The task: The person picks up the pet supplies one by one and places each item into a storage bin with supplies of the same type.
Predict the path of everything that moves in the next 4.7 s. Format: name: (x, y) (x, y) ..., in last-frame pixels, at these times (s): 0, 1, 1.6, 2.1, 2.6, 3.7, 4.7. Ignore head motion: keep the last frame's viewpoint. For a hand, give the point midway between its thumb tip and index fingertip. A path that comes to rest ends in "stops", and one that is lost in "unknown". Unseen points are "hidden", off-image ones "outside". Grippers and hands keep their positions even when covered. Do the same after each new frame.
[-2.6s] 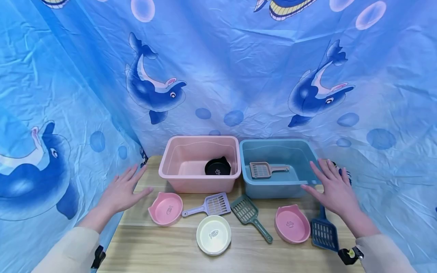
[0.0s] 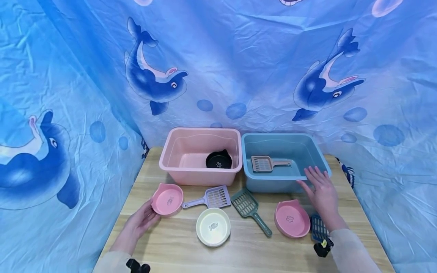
pink cat-ear bowl with fish print: (167, 200) (167, 200) (167, 200) (167, 200) (168, 198) (156, 193) (165, 157)
left hand: (146, 202) (146, 194) (152, 189) (153, 190) (154, 191) (142, 187) (150, 146)

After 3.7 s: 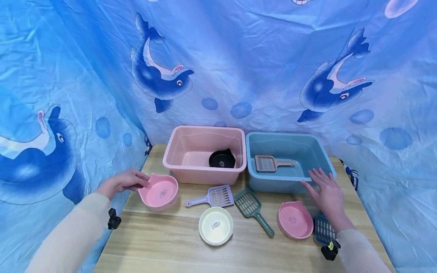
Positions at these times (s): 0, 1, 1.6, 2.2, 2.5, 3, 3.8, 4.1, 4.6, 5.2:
pink cat-ear bowl with fish print: (159, 191) (169, 155) (189, 150) (194, 157) (194, 159) stops
left hand: (145, 184) (155, 144) (176, 139) (184, 146) (185, 149) (187, 153) (189, 148) (187, 147) (182, 147) (183, 169)

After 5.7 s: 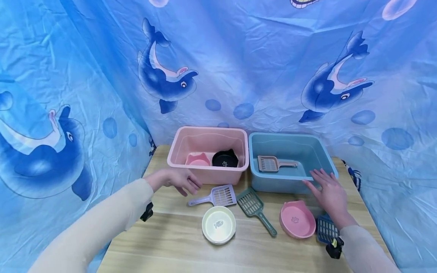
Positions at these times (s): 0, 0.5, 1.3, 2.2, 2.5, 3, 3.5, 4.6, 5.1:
cream bowl with fish print: (218, 225) (218, 225) (218, 225) (219, 224) (218, 224) (213, 221) (206, 191) (197, 147) (199, 154)
left hand: (195, 192) (203, 203) (207, 211) (208, 213) (208, 213) (203, 208) (196, 177) (187, 134) (189, 142)

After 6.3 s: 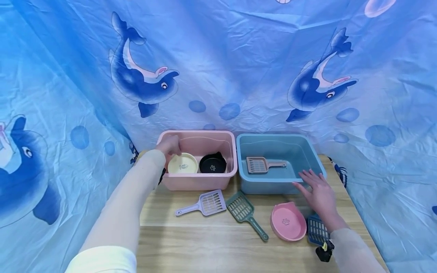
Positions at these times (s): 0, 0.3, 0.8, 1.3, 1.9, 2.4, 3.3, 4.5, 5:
left hand: (173, 153) (180, 149) (173, 144) (161, 151) (158, 170) (165, 176) stops
right hand: (295, 180) (295, 180) (295, 180) (296, 180) (295, 180) (296, 179) (298, 179) (303, 203) (300, 204)

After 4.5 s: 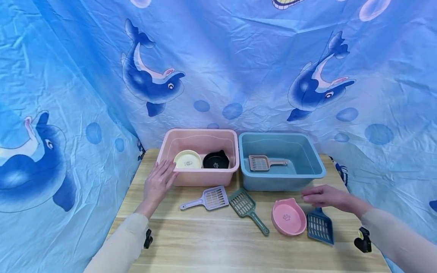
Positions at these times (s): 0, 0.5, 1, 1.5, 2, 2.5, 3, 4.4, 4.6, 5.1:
pink cat-ear bowl with paw print: (289, 217) (289, 217) (289, 217) (289, 217) (289, 216) (288, 217) (286, 220) (241, 160) (231, 151) (214, 151)
right hand: (302, 199) (300, 200) (294, 201) (292, 203) (289, 204) (287, 204) (284, 206) (235, 144) (226, 136) (210, 137)

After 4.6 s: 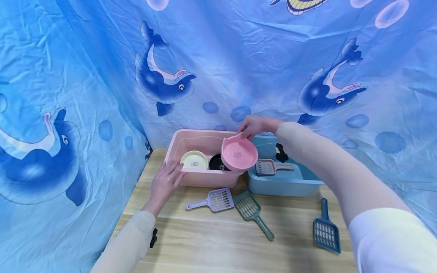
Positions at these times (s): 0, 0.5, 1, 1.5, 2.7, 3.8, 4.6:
pink cat-ear bowl with paw print: (239, 153) (222, 153) (224, 159) (225, 163) stops
right hand: (235, 138) (219, 138) (219, 146) (219, 152) (224, 145) (284, 163) (278, 197)

